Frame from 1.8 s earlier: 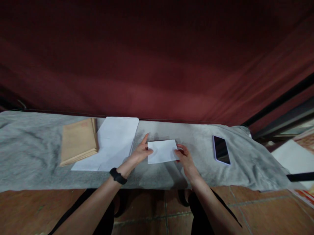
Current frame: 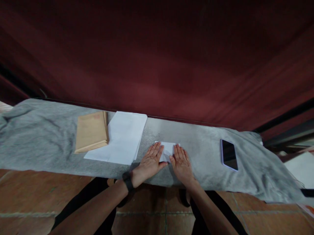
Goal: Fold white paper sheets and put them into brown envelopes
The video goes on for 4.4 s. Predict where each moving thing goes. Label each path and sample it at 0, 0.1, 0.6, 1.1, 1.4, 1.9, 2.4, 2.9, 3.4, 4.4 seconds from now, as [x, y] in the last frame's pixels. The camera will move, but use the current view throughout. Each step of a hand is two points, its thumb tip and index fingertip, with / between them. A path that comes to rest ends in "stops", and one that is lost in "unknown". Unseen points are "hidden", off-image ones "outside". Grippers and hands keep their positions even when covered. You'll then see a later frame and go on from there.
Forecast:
left hand: [166, 163]/[163, 148] [164, 162]/[163, 148] [161, 160]/[165, 154] [165, 155]/[167, 144] [166, 155]/[163, 143] [168, 158]/[164, 144] [167, 159]/[163, 146] [163, 169]/[160, 154] [163, 170]/[160, 154] [170, 181]/[166, 162]
right hand: [171, 158]/[175, 147] [172, 158]/[176, 146] [173, 157]/[177, 147] [167, 153]/[169, 144] [171, 154]/[176, 144] [174, 156]/[178, 146] [173, 156]/[178, 146] [177, 159]/[180, 149] [181, 160]/[179, 150] [174, 174]/[177, 160]

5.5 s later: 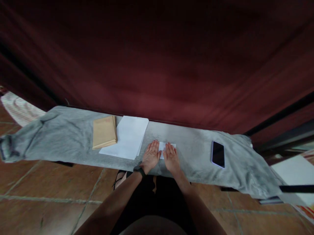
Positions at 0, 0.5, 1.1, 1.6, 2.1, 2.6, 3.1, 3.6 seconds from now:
folded white paper: [165, 150] [166, 151] [165, 151] [167, 151] [169, 150] [172, 155] [171, 154] [168, 155]
left hand: [160, 152]/[159, 144] [158, 152]/[156, 142] [157, 148]/[158, 146] [162, 147]/[160, 148] [162, 154]/[158, 143] [161, 154]/[164, 146] [167, 160]/[167, 150] [162, 161]/[161, 151]
right hand: [165, 153]/[167, 146] [170, 156]/[174, 148] [175, 159]/[178, 150] [165, 163]/[168, 150] [177, 154]/[178, 149] [183, 162]/[183, 156] [171, 156]/[173, 148] [174, 157]/[179, 149]

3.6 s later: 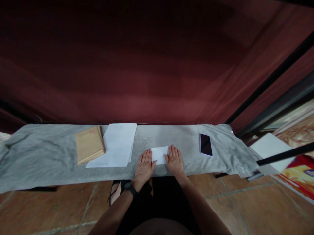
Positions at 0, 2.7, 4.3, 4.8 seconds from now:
folded white paper: [160, 155] [166, 153] stops
brown envelope: [89, 144] [142, 160] [151, 172] [153, 173]
left hand: [154, 162]/[151, 153] [158, 182]/[156, 172] [153, 177]/[167, 168] [151, 178]/[163, 165]
right hand: [166, 156]/[169, 147] [158, 163]/[156, 163] unknown

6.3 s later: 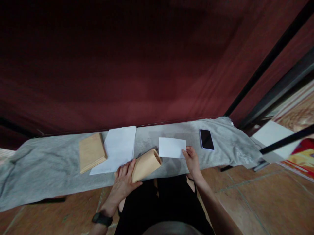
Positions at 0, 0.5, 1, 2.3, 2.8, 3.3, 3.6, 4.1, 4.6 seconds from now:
folded white paper: [172, 148] [169, 158] [167, 156] hidden hidden hidden hidden hidden hidden
brown envelope: [141, 168] [141, 169] [151, 167] [154, 159] [155, 151] [157, 148] [163, 141] [161, 145] [163, 146]
left hand: [137, 180]/[135, 159] [139, 180]/[136, 160] [147, 178]/[147, 157] [150, 170]/[148, 151] [159, 163]/[157, 163] [161, 158]/[159, 157] [161, 151]/[158, 148] [160, 155]/[159, 152] [165, 159]/[155, 148]
right hand: [183, 150]/[183, 152] [180, 156]/[179, 160] [167, 164]/[166, 168] [167, 158]/[167, 161] [169, 156]/[168, 157] unknown

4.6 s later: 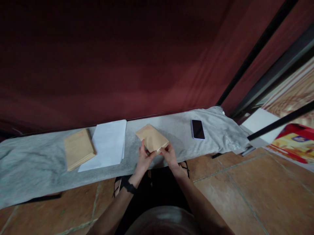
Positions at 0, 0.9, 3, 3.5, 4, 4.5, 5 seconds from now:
left hand: [156, 151]/[145, 142] [155, 154]/[150, 147] unknown
right hand: [160, 148]/[162, 143] [164, 148]/[166, 150] [163, 152]/[164, 154] [166, 155]/[166, 160] [173, 151]/[168, 149] [171, 149]/[169, 149] [160, 158]/[158, 150]

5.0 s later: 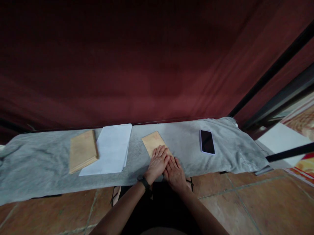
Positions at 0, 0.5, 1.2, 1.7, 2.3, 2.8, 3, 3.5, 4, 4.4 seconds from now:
left hand: [167, 158]/[168, 150] [162, 141]/[160, 134] [166, 156]/[169, 149] [167, 168]/[173, 161] [164, 170]/[174, 166] [160, 175]/[169, 168] [158, 173]/[169, 166] [168, 178]/[172, 166] [168, 181]/[171, 166] [163, 179]/[163, 166]
right hand: [165, 170]/[163, 161] [164, 169]/[163, 158] [168, 168]/[166, 158] [174, 163]/[169, 154] [169, 153]/[169, 156] [172, 159]/[171, 164] [171, 158]/[170, 162] [170, 143]/[169, 136] [167, 153]/[164, 144] [164, 169]/[160, 159]

